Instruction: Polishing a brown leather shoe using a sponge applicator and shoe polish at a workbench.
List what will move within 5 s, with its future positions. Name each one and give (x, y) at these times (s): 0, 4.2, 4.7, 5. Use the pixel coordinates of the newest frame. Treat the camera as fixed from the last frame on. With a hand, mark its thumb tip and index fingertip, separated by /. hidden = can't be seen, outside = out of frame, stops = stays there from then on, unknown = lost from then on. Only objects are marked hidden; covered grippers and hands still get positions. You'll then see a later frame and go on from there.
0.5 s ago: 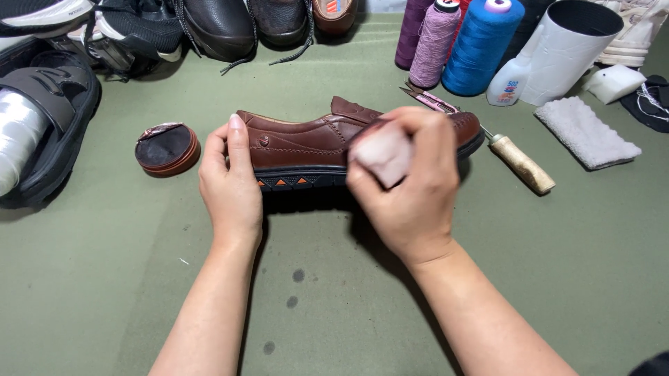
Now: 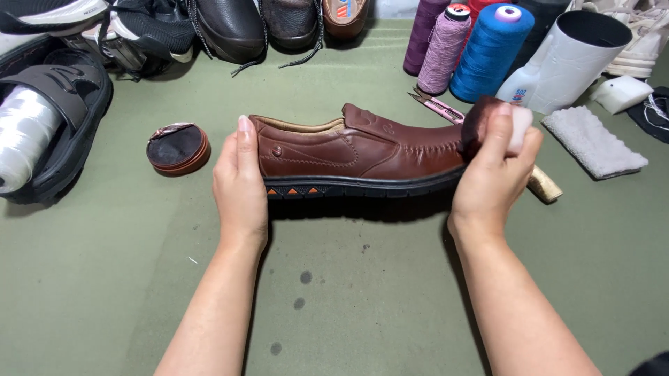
polish-stained sponge: (493, 127) (405, 149) stops
dark purple thread spool: (422, 34) (422, 34) (435, 20) (446, 7)
right hand: (508, 114)/(498, 137) (406, 140)/(411, 142) (405, 135)/(409, 138) (409, 133)/(414, 141)

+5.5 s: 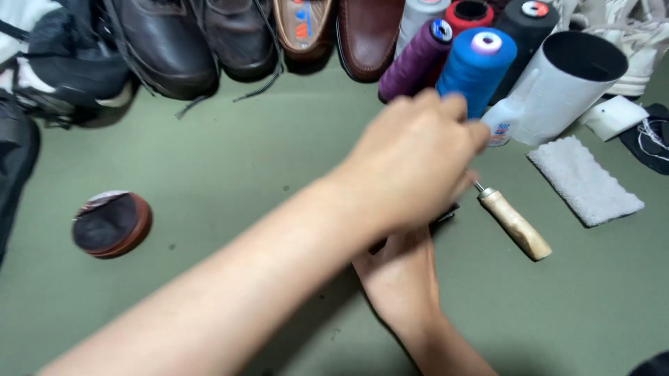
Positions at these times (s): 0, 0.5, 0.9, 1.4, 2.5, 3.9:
polish-stained sponge: (368, 216) (358, 218) (363, 217) (370, 217) (367, 217) (382, 208)
pink thread spool: (409, 121) (402, 151) (437, 87) stops
black leather lace-up boot: (167, 44) (167, 44) (167, 44) (167, 44) (170, 49) outside
left hand: (467, 181)/(461, 153) (447, 197)/(452, 181) (452, 96)/(418, 81) (347, 133)/(322, 65) (179, 59)/(169, 74) outside
right hand: (353, 232)/(373, 242) (339, 223)/(374, 204) (355, 228)/(376, 184) (349, 221)/(375, 211) (346, 218)/(373, 210) (371, 203)/(396, 199)

